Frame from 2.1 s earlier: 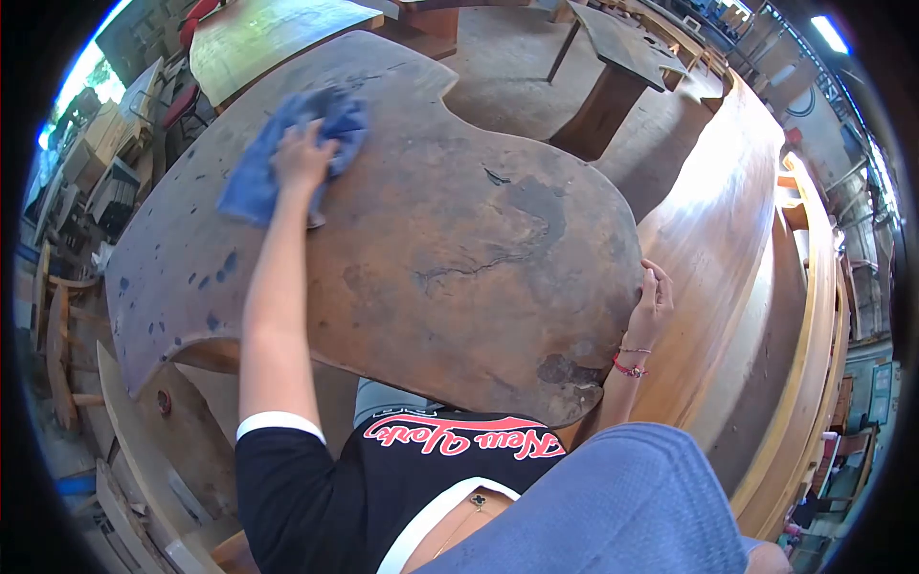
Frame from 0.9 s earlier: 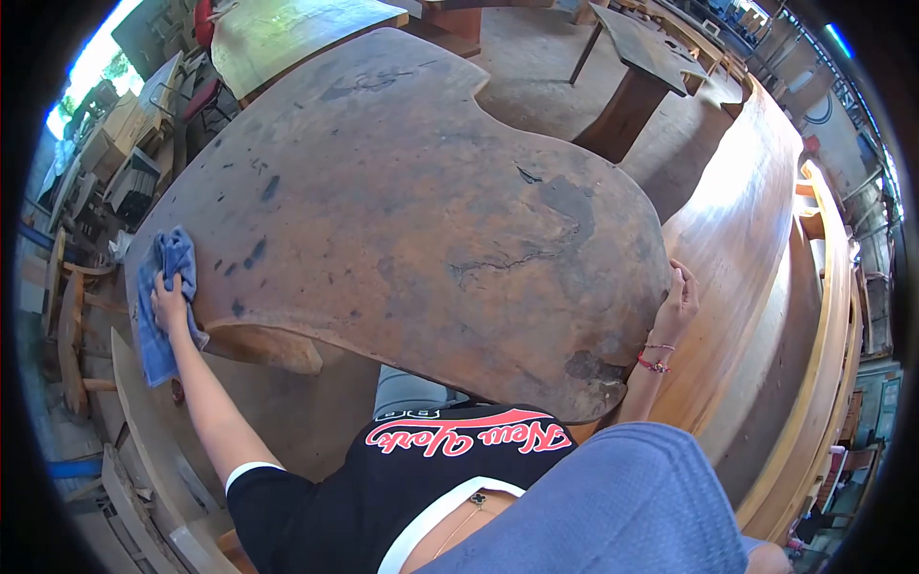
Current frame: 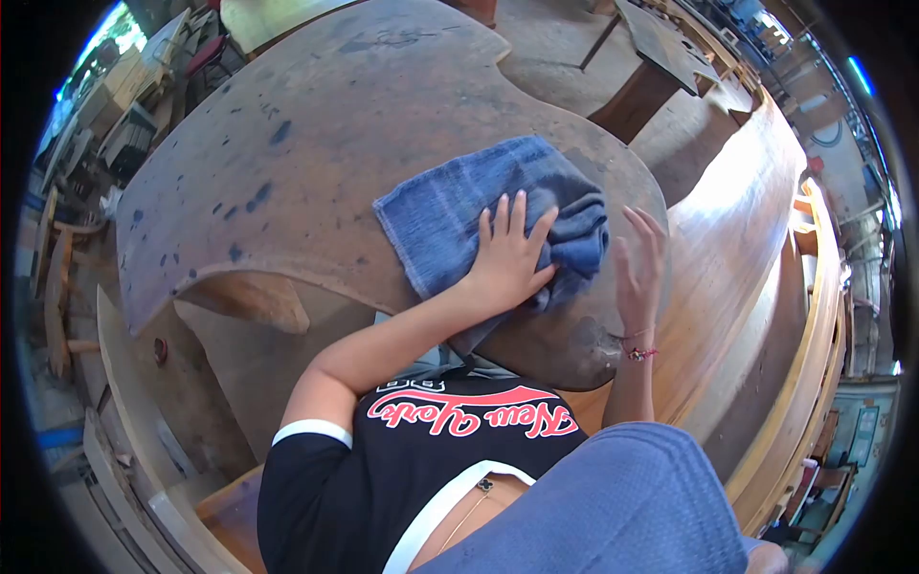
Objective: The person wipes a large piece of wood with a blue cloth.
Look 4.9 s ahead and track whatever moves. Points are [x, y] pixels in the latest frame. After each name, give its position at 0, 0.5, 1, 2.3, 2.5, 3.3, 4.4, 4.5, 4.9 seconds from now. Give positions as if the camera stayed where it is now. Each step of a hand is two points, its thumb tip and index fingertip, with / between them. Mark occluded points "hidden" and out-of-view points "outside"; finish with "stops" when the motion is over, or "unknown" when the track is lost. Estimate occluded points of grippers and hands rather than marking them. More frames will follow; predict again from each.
blue cloth: [495, 227] [399, 217] [482, 110] [264, 170] [344, 218] [560, 280] [378, 72] [303, 97] [273, 164]
left hand: [549, 266]/[551, 208] [281, 226]/[266, 204] [256, 205]/[257, 194] [234, 230]/[197, 228] [238, 250]/[202, 246] [284, 255]/[255, 238] [127, 290]/[119, 302] stops
right hand: [617, 241]/[626, 213] [390, 246]/[388, 194] [475, 114]/[469, 86] [253, 179]/[243, 168] [342, 237]/[320, 224] [573, 298]/[555, 275] [371, 72]/[369, 59] [297, 99]/[291, 91] [281, 161]/[263, 159]

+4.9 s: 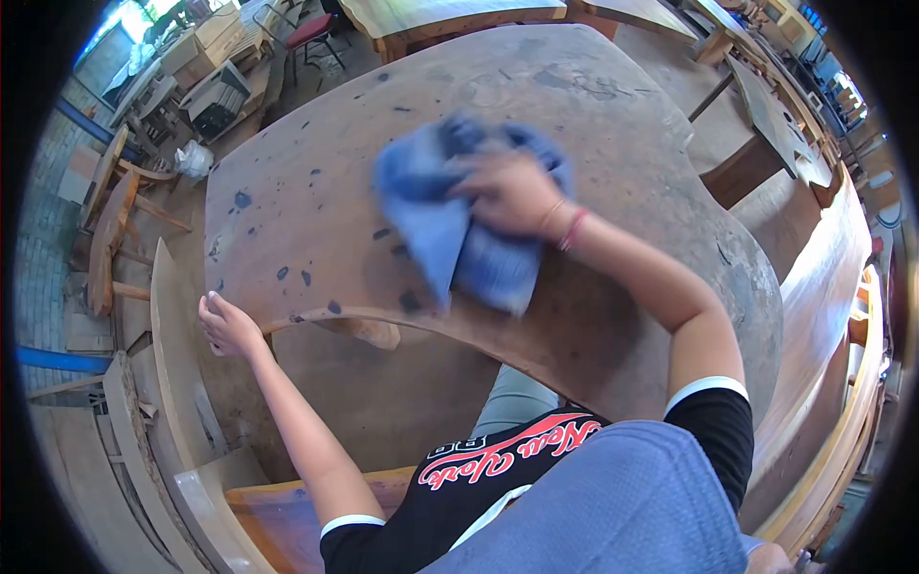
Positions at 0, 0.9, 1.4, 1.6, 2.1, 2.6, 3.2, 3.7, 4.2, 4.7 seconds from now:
blue cloth: [471, 204] [333, 245] [597, 238] [654, 355] [726, 349] [749, 328] [627, 112] [628, 118] [391, 145] [625, 161]
right hand: [482, 204]/[457, 192] [332, 256]/[319, 248] [602, 245]/[590, 223] [661, 370]/[646, 354] [730, 353]/[727, 332] [745, 326]/[747, 305] [621, 107]/[618, 94] [627, 110]/[621, 99] [387, 150]/[373, 138] [625, 160]/[616, 137]

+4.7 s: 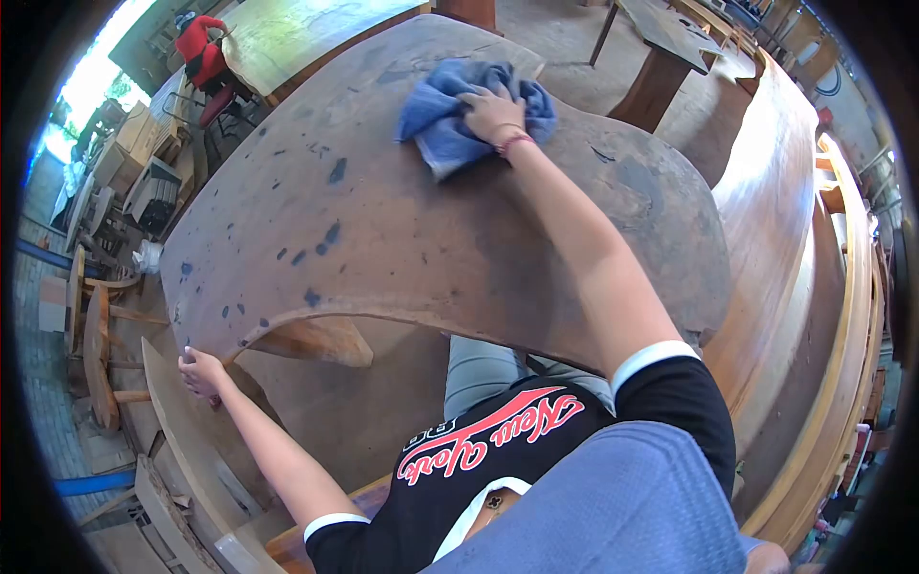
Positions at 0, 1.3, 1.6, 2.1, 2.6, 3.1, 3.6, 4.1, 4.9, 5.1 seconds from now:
blue cloth: [471, 115] [676, 274] [650, 202] [652, 267] [503, 199] [297, 208] [330, 112] [221, 315] [399, 257] [550, 175]
left hand: [185, 348]/[178, 360] [186, 345]/[175, 367] [185, 345]/[175, 366] [183, 348]/[175, 369] [174, 356]/[169, 364] [172, 361]/[169, 369] [170, 364]/[168, 371] [166, 367]/[169, 371] [170, 359]/[175, 367] [170, 358]/[178, 369]
right hand: [469, 113]/[457, 98] [681, 275]/[672, 255] [650, 197]/[641, 178] [663, 273]/[650, 256] [515, 205]/[489, 189] [293, 206]/[286, 202] [325, 110]/[320, 100] [217, 326]/[211, 328] [409, 274]/[399, 267] [551, 174]/[547, 163]

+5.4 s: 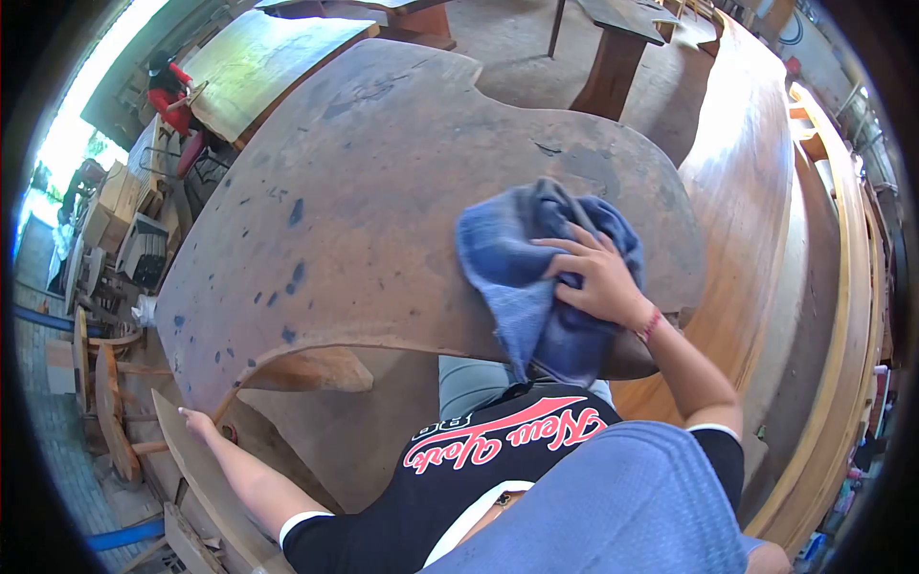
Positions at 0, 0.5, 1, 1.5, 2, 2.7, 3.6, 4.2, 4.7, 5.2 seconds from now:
blue cloth: [549, 276] [576, 255] [648, 198] [617, 213] [458, 205] [323, 193] [342, 251] [620, 214] [663, 236] [611, 268]
left hand: [177, 404]/[192, 420] [177, 406]/[193, 422] [175, 407]/[191, 424] [175, 411]/[192, 427] [177, 411]/[192, 428] [181, 410]/[194, 425] [178, 408]/[195, 422] [233, 430]/[241, 428] [328, 337]/[340, 310] [344, 323]/[357, 301]
right hand: [564, 287]/[559, 278] [583, 263]/[579, 250] [648, 195]/[647, 185] [620, 213]/[619, 206] [462, 206]/[458, 199] [315, 197]/[304, 197] [344, 255]/[324, 259] [622, 214]/[605, 198] [671, 235]/[658, 222] [633, 283]/[614, 276]

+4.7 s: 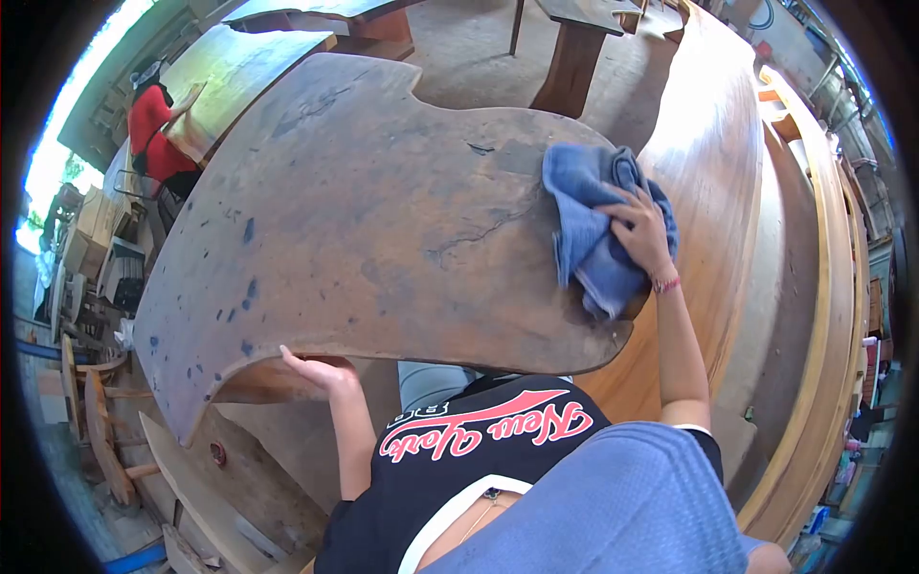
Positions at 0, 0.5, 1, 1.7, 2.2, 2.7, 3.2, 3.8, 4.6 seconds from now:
blue cloth: [606, 225] [546, 263] [535, 165] [361, 143] [368, 209] [397, 242] [465, 225] [408, 161] [487, 136]
left hand: [279, 348]/[291, 321] [293, 334]/[307, 312] [295, 337]/[306, 311] [301, 341]/[313, 310] [308, 341]/[316, 318] [300, 347]/[336, 364] [508, 261]/[484, 207] [418, 178]/[402, 149] [512, 156]/[497, 127]
right hand: [615, 223]/[599, 211] [572, 276]/[549, 271] [541, 166]/[515, 152] [355, 142]/[338, 139] [377, 202]/[358, 206] [396, 248]/[371, 220] [649, 239]/[641, 224] [665, 230]/[662, 216] [666, 230]/[660, 220]

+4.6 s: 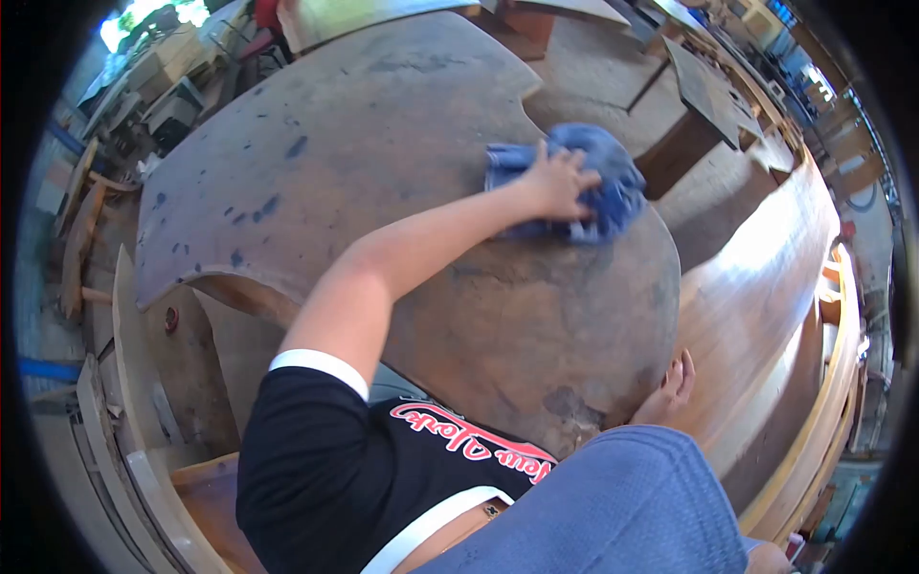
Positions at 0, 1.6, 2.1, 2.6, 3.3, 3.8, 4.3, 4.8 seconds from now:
blue cloth: [572, 184] [226, 210] [423, 85] [155, 241] [516, 196] [310, 162] [600, 317] [332, 114]
left hand: [584, 217]/[585, 181] [239, 221]/[220, 193] [447, 92]/[431, 63] [164, 224]/[147, 225] [517, 216]/[539, 176] [318, 176]/[309, 140] [588, 344]/[634, 315] [360, 105]/[334, 92]

